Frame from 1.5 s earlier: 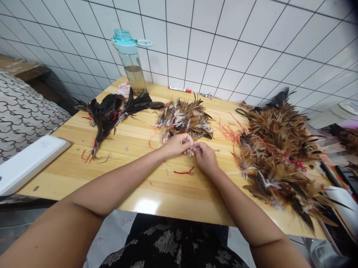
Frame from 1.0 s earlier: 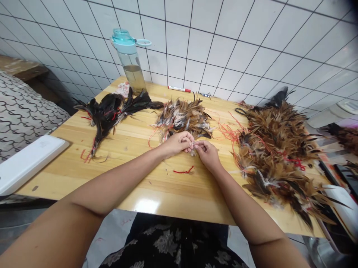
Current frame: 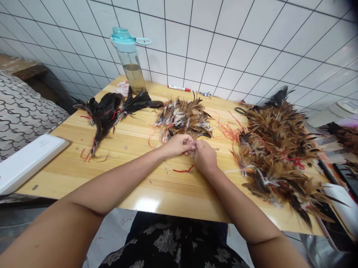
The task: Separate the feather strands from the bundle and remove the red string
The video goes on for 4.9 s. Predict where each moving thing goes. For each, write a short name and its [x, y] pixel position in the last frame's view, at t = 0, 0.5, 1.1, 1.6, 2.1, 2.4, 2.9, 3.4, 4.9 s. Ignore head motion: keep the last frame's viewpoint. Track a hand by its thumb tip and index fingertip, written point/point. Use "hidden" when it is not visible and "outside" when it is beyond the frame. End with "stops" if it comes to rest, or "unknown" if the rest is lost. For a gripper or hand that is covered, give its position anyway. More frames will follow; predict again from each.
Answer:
right hand: [195, 147]/[193, 147] [195, 146]/[193, 145] [195, 146]/[193, 145] [196, 146]/[193, 146] [194, 147]/[192, 148] [195, 146]/[193, 145] [193, 148]/[192, 147] [195, 147]/[193, 148] [202, 147]/[201, 142]

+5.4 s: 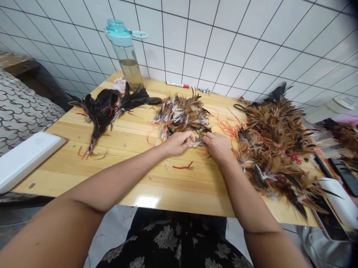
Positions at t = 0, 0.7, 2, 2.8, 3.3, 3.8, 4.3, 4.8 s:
small brown and white feather bunch: [199, 141] [198, 140] [197, 134] [246, 136] [245, 136] [244, 134] stops
left hand: [191, 145]/[194, 143] [194, 142]/[191, 142] [194, 140]/[192, 140] [191, 140]/[193, 142] [192, 139]/[195, 139] [199, 131]/[199, 133] [202, 128]/[196, 130] [202, 132]/[197, 133]
right hand: [204, 141]/[204, 142] [202, 142]/[204, 144] [194, 143]/[194, 144] [251, 141]/[250, 148] [251, 140]/[251, 141] [218, 131]/[215, 132] [203, 135]/[202, 135] [207, 132]/[208, 138]

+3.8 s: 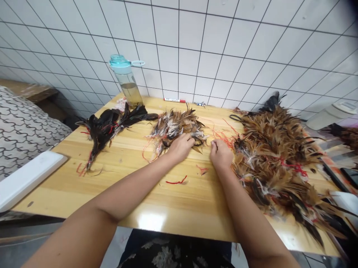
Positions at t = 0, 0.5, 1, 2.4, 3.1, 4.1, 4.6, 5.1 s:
left hand: [193, 143]/[195, 145] [195, 141]/[189, 143] [195, 145]/[190, 146] [197, 146]/[194, 146] [175, 123]/[175, 122] [160, 135]/[158, 136] [159, 150]/[157, 148] [137, 135]/[137, 137]
right hand: [213, 143]/[211, 144] [197, 147]/[196, 147] [200, 144]/[202, 150] [196, 148]/[194, 149] [201, 145]/[199, 150] [202, 144]/[202, 147] [201, 145]/[201, 148] [199, 147]/[199, 149]

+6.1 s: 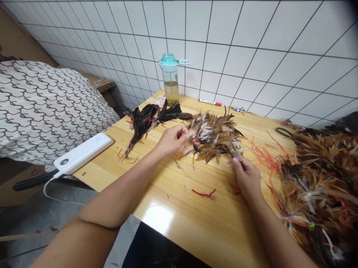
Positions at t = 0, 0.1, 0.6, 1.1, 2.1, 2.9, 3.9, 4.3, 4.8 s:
small brown and gray feather bunch: [233, 152] [232, 152] [218, 155] [222, 154] [229, 156] [222, 158] [222, 158] [233, 155] [230, 157]
pale feather strand: [190, 136] [196, 140] [213, 160] [211, 164] [212, 166] [214, 166] hidden hidden hidden
left hand: [190, 137]/[188, 138] [199, 142]/[195, 143] [218, 159]/[210, 160] [210, 155]/[210, 156] [205, 161]/[208, 162] [207, 160]/[208, 163] [202, 154]/[204, 155] [202, 158]/[204, 158] [206, 154]/[205, 156]
right hand: [233, 159]/[230, 163] [231, 160]/[228, 164] [220, 164]/[216, 167] [224, 162]/[220, 163] [224, 161]/[220, 164] [219, 164]/[219, 172] [219, 164]/[218, 170] [228, 160]/[226, 164] [224, 161]/[222, 164]

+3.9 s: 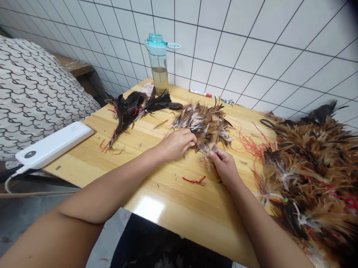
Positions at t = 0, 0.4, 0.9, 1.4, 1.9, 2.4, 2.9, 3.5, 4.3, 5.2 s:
small brown and gray feather bunch: [212, 146] [222, 143] [219, 145] [211, 147] [211, 147] [208, 146] [203, 144] [205, 146] [208, 146] [216, 145]
left hand: [193, 142]/[195, 144] [193, 147]/[194, 147] [197, 143]/[195, 145] [204, 148]/[202, 148] [205, 151]/[205, 150] [209, 154]/[201, 155] [206, 144]/[200, 147] [209, 148]/[202, 151] [200, 143]/[200, 142] [182, 131]/[184, 133]
right hand: [209, 152]/[208, 158] [218, 148]/[215, 151] [214, 149]/[212, 152] [207, 153]/[208, 159] [206, 154]/[208, 161] [206, 156]/[208, 164] [203, 157]/[202, 160] [203, 156]/[201, 159] [208, 154]/[206, 160] [212, 151]/[209, 155]

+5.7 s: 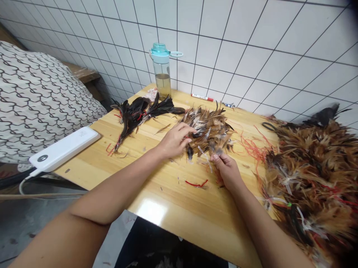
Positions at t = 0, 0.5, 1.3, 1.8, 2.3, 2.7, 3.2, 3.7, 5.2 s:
small brown and gray feather bunch: [217, 150] [217, 149] [208, 152] [209, 153] [211, 151] [208, 151] [208, 153] [209, 153] [218, 149]
small dark feather: [190, 151] [189, 154] [199, 153] [206, 153] [209, 148] [205, 149] hidden hidden hidden
left hand: [190, 139]/[195, 134] [189, 157]/[193, 157] [202, 157]/[201, 159] [204, 154]/[204, 152] [189, 159]/[192, 162] [194, 154]/[195, 157] [201, 158]/[202, 161] [202, 158]/[204, 157] [202, 159]/[205, 161]
right hand: [213, 155]/[211, 160] [213, 155]/[211, 160] [207, 158]/[208, 166] [207, 160]/[203, 164] [211, 157]/[207, 161] [209, 158]/[206, 162] [206, 160]/[204, 164] [207, 160]/[205, 165] [214, 154]/[212, 158]

